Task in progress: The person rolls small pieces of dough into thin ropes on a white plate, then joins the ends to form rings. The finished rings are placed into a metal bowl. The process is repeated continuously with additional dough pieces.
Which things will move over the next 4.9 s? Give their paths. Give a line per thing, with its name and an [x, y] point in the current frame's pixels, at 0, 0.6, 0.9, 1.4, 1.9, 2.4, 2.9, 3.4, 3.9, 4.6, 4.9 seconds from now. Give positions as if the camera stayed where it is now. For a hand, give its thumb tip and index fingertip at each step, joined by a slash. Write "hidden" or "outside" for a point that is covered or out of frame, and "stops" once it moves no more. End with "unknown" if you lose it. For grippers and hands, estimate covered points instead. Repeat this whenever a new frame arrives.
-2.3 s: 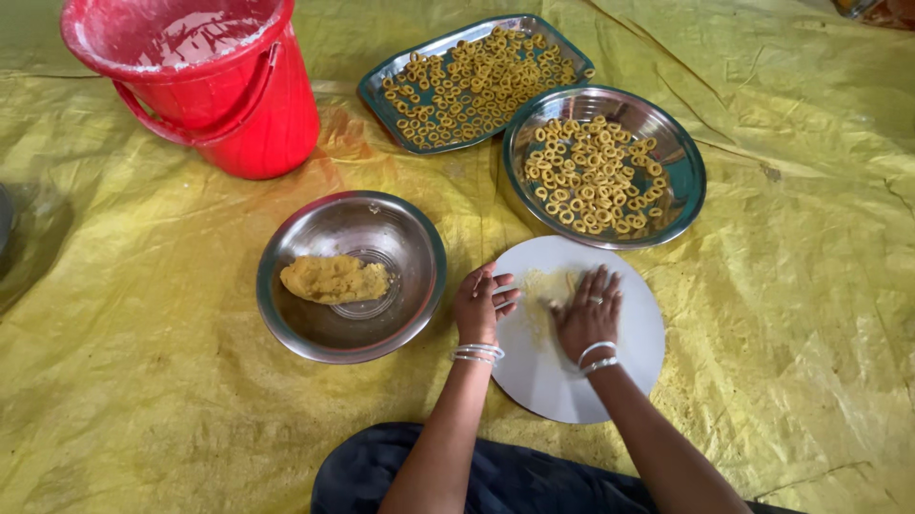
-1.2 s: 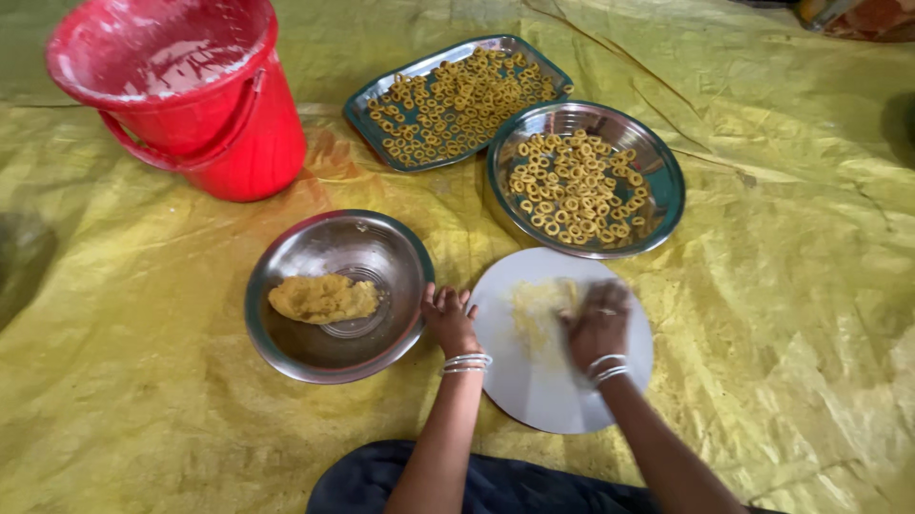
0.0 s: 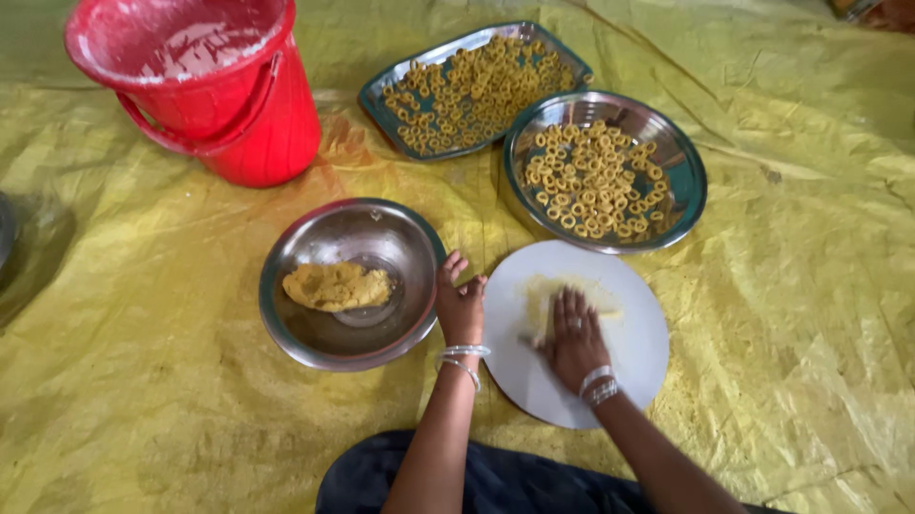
thin yellow dough rope: [606, 314] [604, 304] [601, 339] [590, 361] [584, 356] [577, 350] [571, 345] [569, 346] [571, 348] [539, 305] [559, 315]
left hand: [475, 274]/[456, 250] [475, 277]/[455, 252] [473, 277]/[455, 253] [475, 280]/[458, 256] [478, 279]/[461, 254] [479, 281]/[461, 256] [503, 274]/[485, 245] [552, 345]/[555, 358] [569, 346]/[563, 380] [537, 305]/[536, 294] [557, 314]/[556, 302]
right hand: [529, 338]/[561, 292] [523, 310]/[563, 270] [527, 366]/[552, 310] [507, 351]/[529, 296] [556, 288]/[578, 238] [555, 265]/[585, 223] [572, 308]/[613, 250] [586, 356]/[597, 347] [578, 353]/[583, 347] [558, 349]/[553, 338] [577, 331]/[572, 326]

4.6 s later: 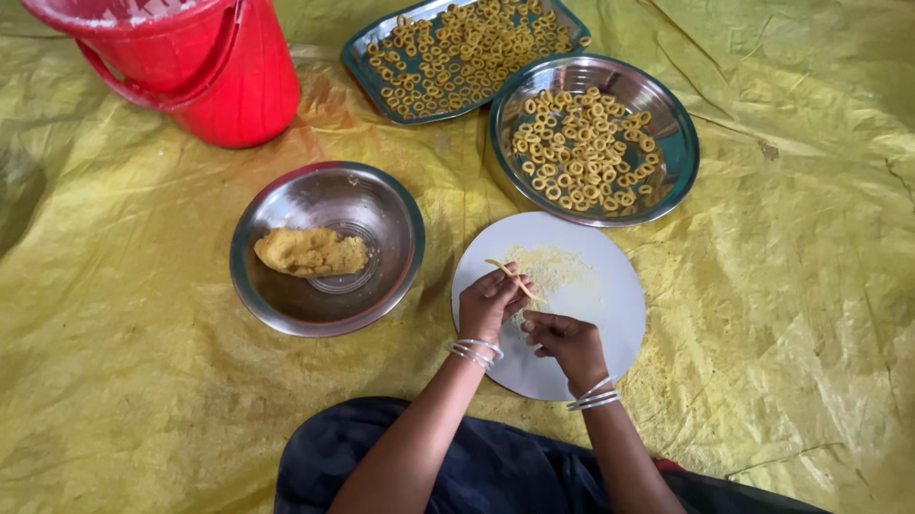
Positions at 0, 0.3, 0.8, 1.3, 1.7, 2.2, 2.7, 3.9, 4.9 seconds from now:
thin yellow dough rope: [515, 280] [535, 292] [535, 298] [535, 308] [532, 315] [534, 327] [530, 322] [527, 296] [536, 304]
small yellow dough ring: hidden hidden hidden hidden hidden [539, 331] hidden [609, 244] hidden
left hand: [515, 280]/[516, 269] [535, 290]/[536, 279] [532, 303]/[534, 297] [533, 300]/[534, 306] [533, 315]/[528, 325] [536, 323]/[536, 332] [535, 329]/[529, 327] [511, 279]/[511, 284] [528, 293]/[533, 289]
right hand: [534, 327]/[530, 315] [554, 309]/[551, 304] [552, 312]/[551, 303] [546, 315]/[546, 308] [548, 316]/[537, 301] [547, 323]/[539, 311] [565, 304]/[561, 291] [591, 253]/[596, 234] [550, 309]/[554, 300]

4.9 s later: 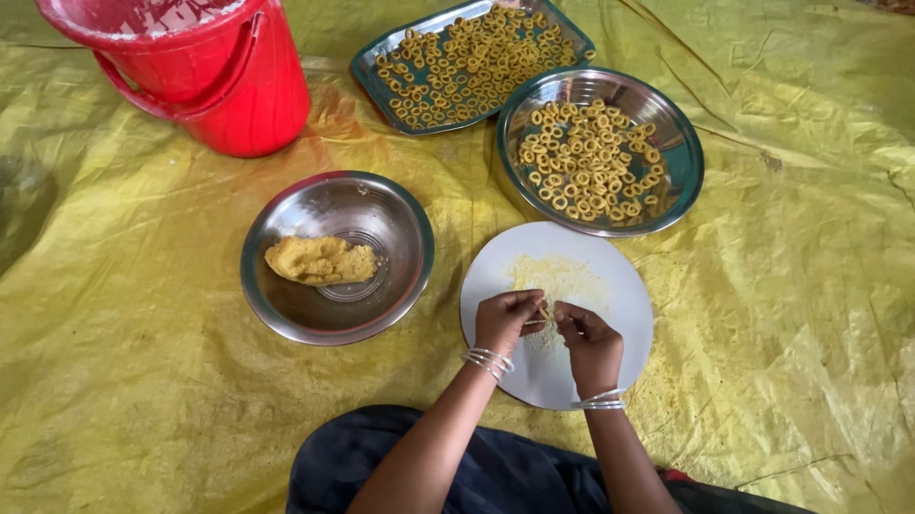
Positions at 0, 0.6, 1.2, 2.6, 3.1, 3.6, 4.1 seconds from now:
left hand: [536, 299]/[540, 295] [540, 316]/[541, 298] [542, 314]/[541, 293] [423, 281]/[408, 273] [355, 270]/[349, 241] [328, 278]/[327, 240] [335, 267]/[339, 244]
right hand: [559, 314]/[563, 306] [558, 315]/[557, 295] [551, 317]/[554, 305] [634, 238]/[632, 222] [583, 327]/[575, 304] [389, 291]/[380, 245] [370, 268]/[371, 261]

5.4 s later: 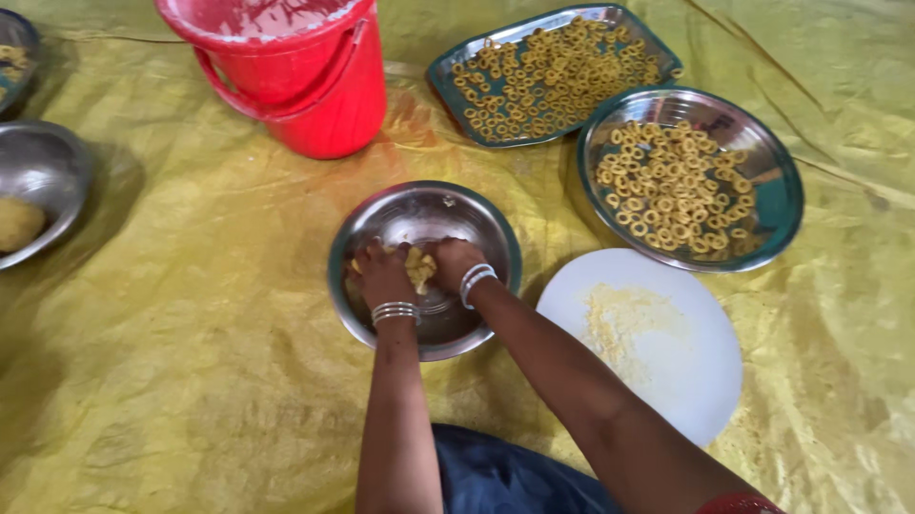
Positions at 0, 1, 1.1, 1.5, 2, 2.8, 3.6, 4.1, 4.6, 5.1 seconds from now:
small yellow dough piece: hidden [647, 350] [640, 362] [630, 363] [629, 355] [644, 338] [641, 342] [630, 285] [665, 361] [696, 375]
left hand: [398, 264]/[404, 247] [495, 293]/[483, 266] [545, 327]/[539, 299] [565, 360]/[570, 296] [569, 321]/[569, 293] [564, 328]/[572, 290] [568, 325]/[574, 290] [565, 328]/[575, 290] [564, 328]/[576, 290] [567, 335]/[577, 292]
right hand: [426, 285]/[424, 257] [629, 365]/[645, 325] [625, 390]/[633, 338] [615, 386]/[613, 359] [627, 391]/[628, 344] [638, 361]/[653, 329] [638, 360]/[637, 323] [616, 282]/[631, 289] [617, 423]/[654, 365] [682, 390]/[703, 335]

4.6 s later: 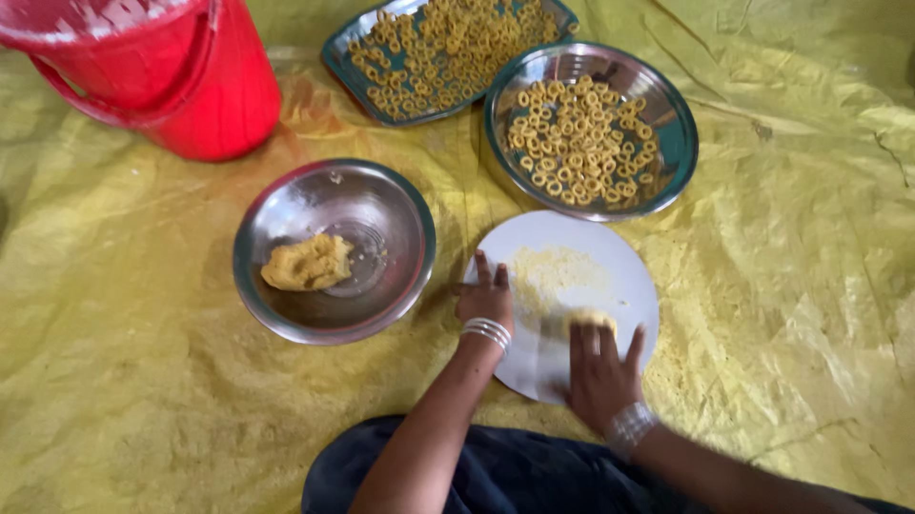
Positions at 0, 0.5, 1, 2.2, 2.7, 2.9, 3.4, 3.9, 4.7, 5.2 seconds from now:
small yellow dough piece: [589, 320] [620, 328] [553, 267] [607, 292] [581, 257] [571, 245] [550, 263] [617, 312] [586, 328] [543, 243]
left hand: [492, 303]/[500, 263] [496, 309]/[502, 265] [494, 304]/[502, 265] [499, 349]/[503, 263] [491, 338]/[501, 265] [498, 354]/[503, 270] [498, 348]/[503, 262] [497, 320]/[507, 259] [489, 297]/[504, 262] [490, 315]/[507, 261]
right hand: [552, 387]/[580, 326] [609, 345]/[621, 290] [550, 210]/[577, 162] [602, 299]/[610, 279] [540, 217]/[580, 173] [560, 203]/[583, 151] [538, 266]/[549, 253] [608, 312]/[616, 295] [581, 378]/[583, 327] [534, 195]/[551, 157]

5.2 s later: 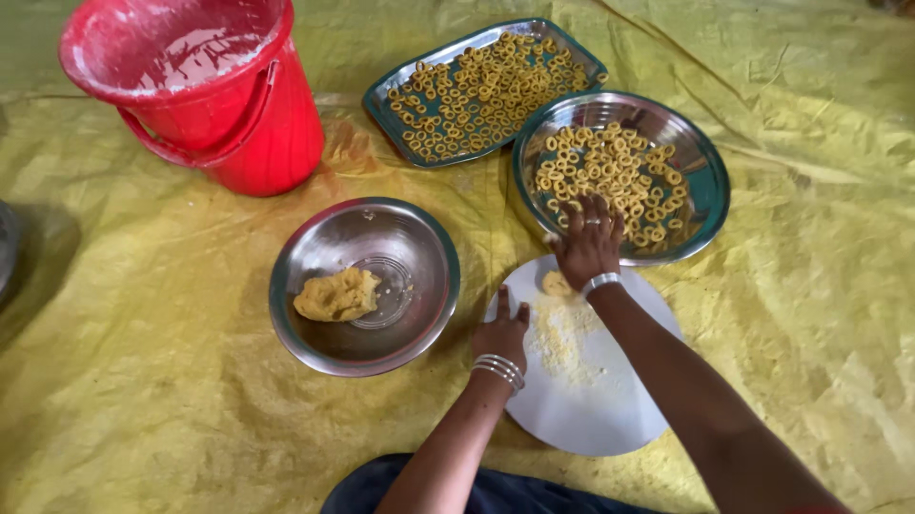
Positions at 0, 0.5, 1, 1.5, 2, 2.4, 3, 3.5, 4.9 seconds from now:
small yellow dough piece: [558, 284] [631, 385] [576, 298] [565, 312] [563, 345] [576, 348] [597, 332] [551, 267] [626, 346]
left hand: [506, 356]/[523, 301] [522, 382]/[523, 298] [513, 360]/[523, 301] [520, 386]/[525, 301] [520, 385]/[530, 301] [517, 381]/[527, 302] [513, 367]/[523, 297] [514, 385]/[523, 307] [550, 289]/[546, 245]
right hand: [548, 237]/[564, 200] [633, 382]/[647, 351] [560, 296]/[576, 298] [559, 324]/[568, 284] [561, 368]/[556, 327] [575, 362]/[585, 341] [572, 411]/[579, 339] [530, 223]/[554, 190] [613, 366]/[625, 333]

